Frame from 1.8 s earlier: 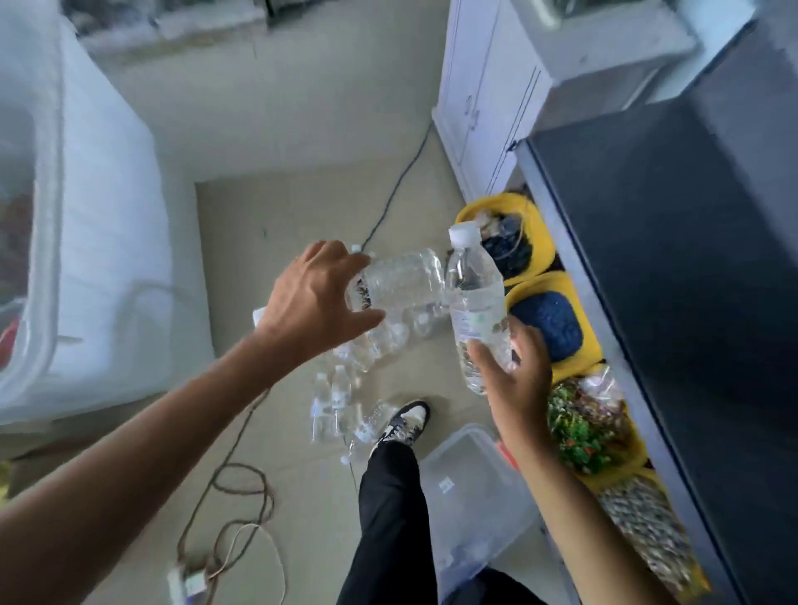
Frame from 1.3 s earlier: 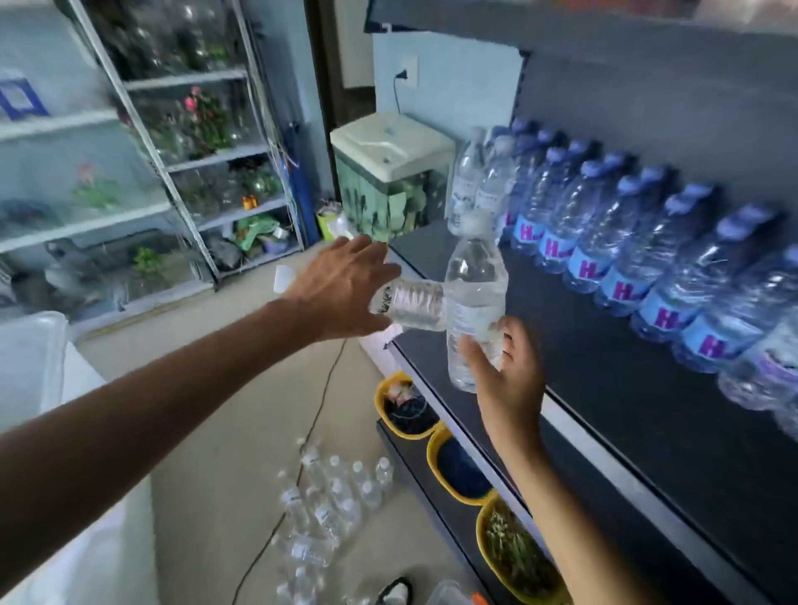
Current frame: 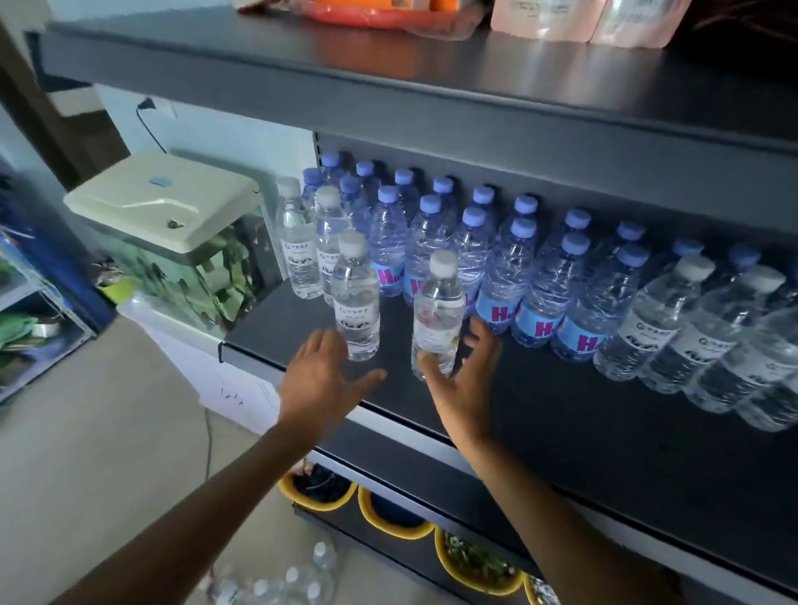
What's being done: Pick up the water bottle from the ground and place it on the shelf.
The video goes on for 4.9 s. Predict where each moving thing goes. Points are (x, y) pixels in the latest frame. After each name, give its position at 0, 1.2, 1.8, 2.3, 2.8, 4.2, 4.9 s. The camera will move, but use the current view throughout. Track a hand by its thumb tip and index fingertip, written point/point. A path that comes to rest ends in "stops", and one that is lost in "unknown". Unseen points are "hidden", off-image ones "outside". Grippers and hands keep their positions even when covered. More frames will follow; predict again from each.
clear water bottle with white cap: (357, 303) (367, 268) (366, 262) (370, 268) stops
clear water bottle with white cap: (438, 318) (396, 272) (398, 271) (411, 280) stops
left hand: (382, 370)/(347, 359) (374, 316)/(345, 317) (378, 313)/(349, 319) (384, 375)/(368, 365) outside outside (265, 601)/(242, 598)
right hand: (423, 353)/(466, 319) (393, 316)/(423, 285) (391, 317)/(424, 289) (406, 375)/(411, 356) (418, 562)/(406, 545) outside/(321, 592) (276, 599)/(288, 578)

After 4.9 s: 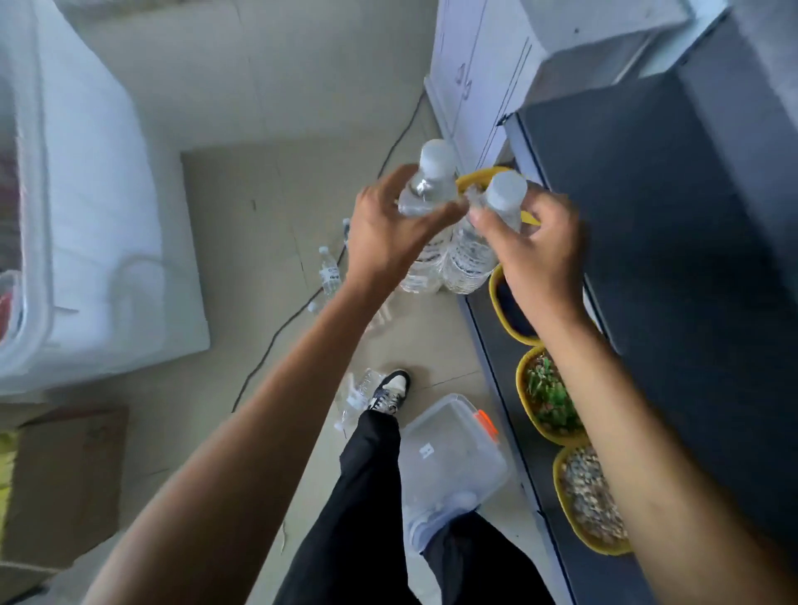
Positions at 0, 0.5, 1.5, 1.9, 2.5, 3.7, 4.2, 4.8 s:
clear water bottle with white cap: (480, 241) hidden outside outside outside outside stops

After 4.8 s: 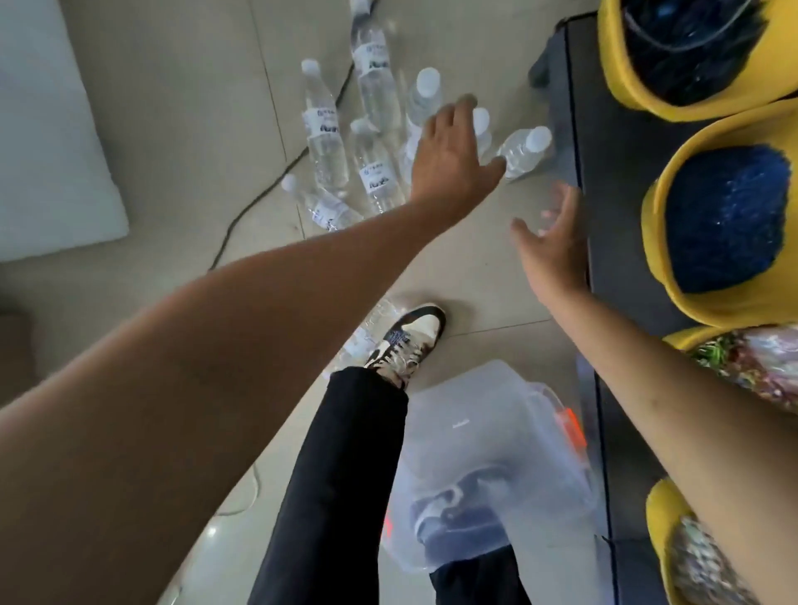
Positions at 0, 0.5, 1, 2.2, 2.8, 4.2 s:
clear water bottle with white cap: (480, 133) (490, 126) (573, 108) hidden hidden hidden
clear water bottle with white cap: (522, 152) (522, 152) (620, 135) hidden hidden hidden
left hand: (494, 164)/(464, 113) (481, 138)/(477, 109) (559, 97)/(544, 49) unknown
right hand: (512, 222)/(548, 192) (516, 151)/(528, 144) (613, 104)/(615, 108) unknown

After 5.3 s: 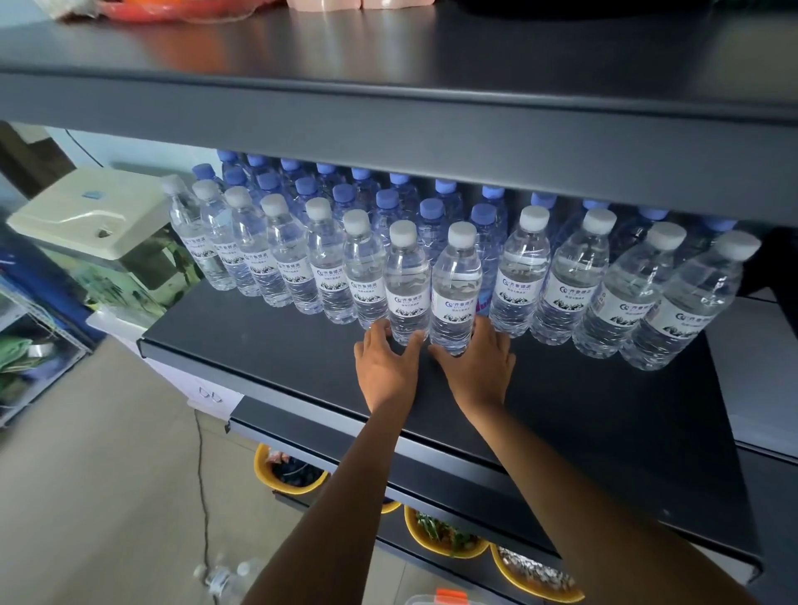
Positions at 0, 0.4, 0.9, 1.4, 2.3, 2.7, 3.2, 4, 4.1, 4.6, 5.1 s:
clear water bottle with white cap: hidden hidden hidden outside outside outside outside (123, 498) (211, 454) (456, 384) (478, 354)
clear water bottle with white cap: hidden hidden hidden hidden (267, 596) (270, 597) (228, 575) (242, 392) (316, 376) (523, 373) (532, 356)
left hand: (417, 331)/(393, 327) (413, 342)/(385, 333) (331, 486)/(304, 467) outside outside outside outside (138, 421)/(205, 391) (218, 382)/(277, 366) (472, 359)/(443, 327) (487, 376)/(456, 329)
right hand: (432, 344)/(471, 320) (432, 344)/(473, 322) (397, 436)/(418, 397) outside outside/(274, 577) outside/(269, 589) (225, 595)/(229, 562) (207, 397)/(246, 334) (277, 370)/(323, 314) (517, 360)/(549, 320) (487, 394)/(537, 350)

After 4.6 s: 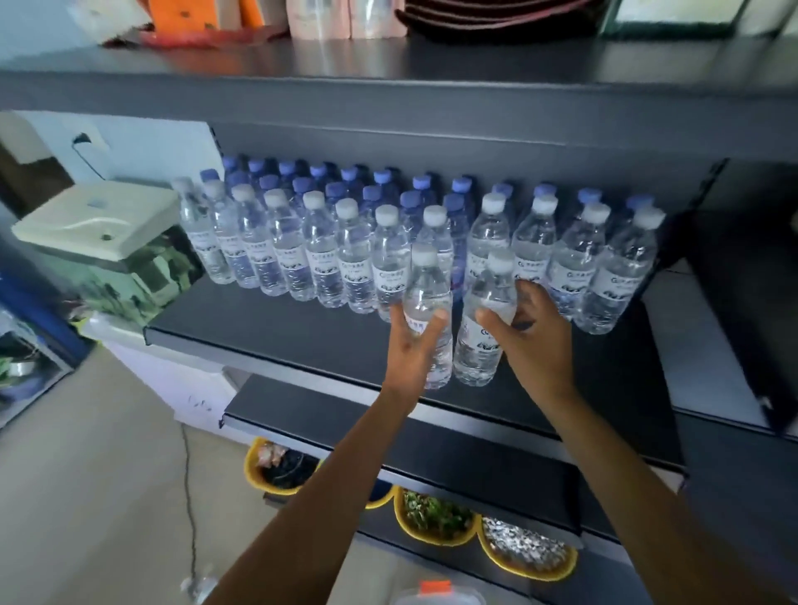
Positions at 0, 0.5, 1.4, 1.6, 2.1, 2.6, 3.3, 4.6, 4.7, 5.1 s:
clear water bottle with white cap: (429, 321) (449, 301) (464, 285) (471, 280) (480, 272) stops
clear water bottle with white cap: (485, 321) (496, 311) (508, 300) (513, 288) (521, 278) (523, 275) (528, 264) stops
left hand: (444, 314)/(420, 290) (459, 333)/(432, 297) (465, 329)/(439, 315) (470, 321)/(445, 319) (473, 316)/(448, 320) (469, 318)/(449, 320) (417, 350)/(420, 350) outside outside outside
right hand: (479, 307)/(506, 280) (460, 350)/(499, 309) (475, 343)/(514, 318) (482, 330)/(516, 306) (493, 322)/(523, 302) (499, 320)/(525, 300) (512, 330)/(530, 330) outside outside outside

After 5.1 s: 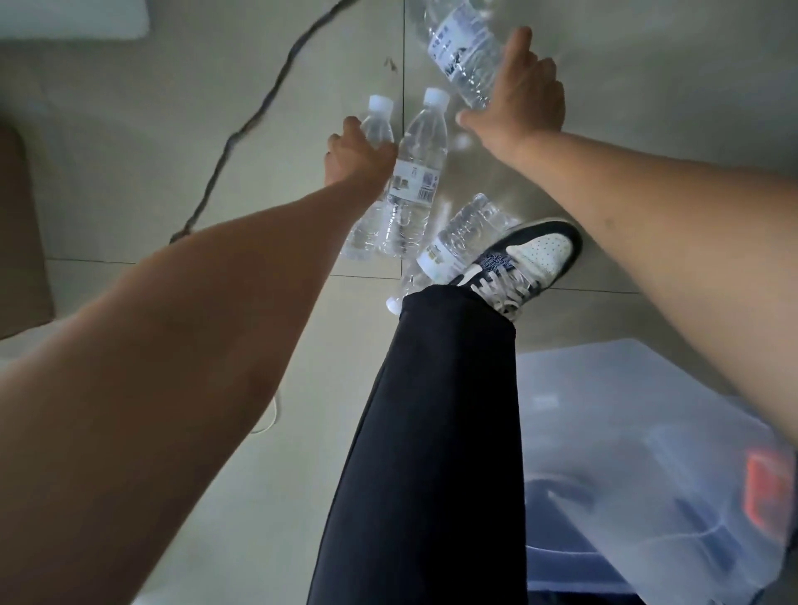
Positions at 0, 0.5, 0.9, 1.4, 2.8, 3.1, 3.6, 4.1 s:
clear water bottle with white cap: (370, 175) (392, 111) hidden hidden hidden hidden hidden hidden
clear water bottle with white cap: (466, 52) (484, 101) hidden hidden hidden hidden hidden hidden
left hand: (382, 134)/(359, 131) (431, 70)/(394, 36) unknown
right hand: (463, 110)/(517, 38) (479, 162)/(500, 158) unknown

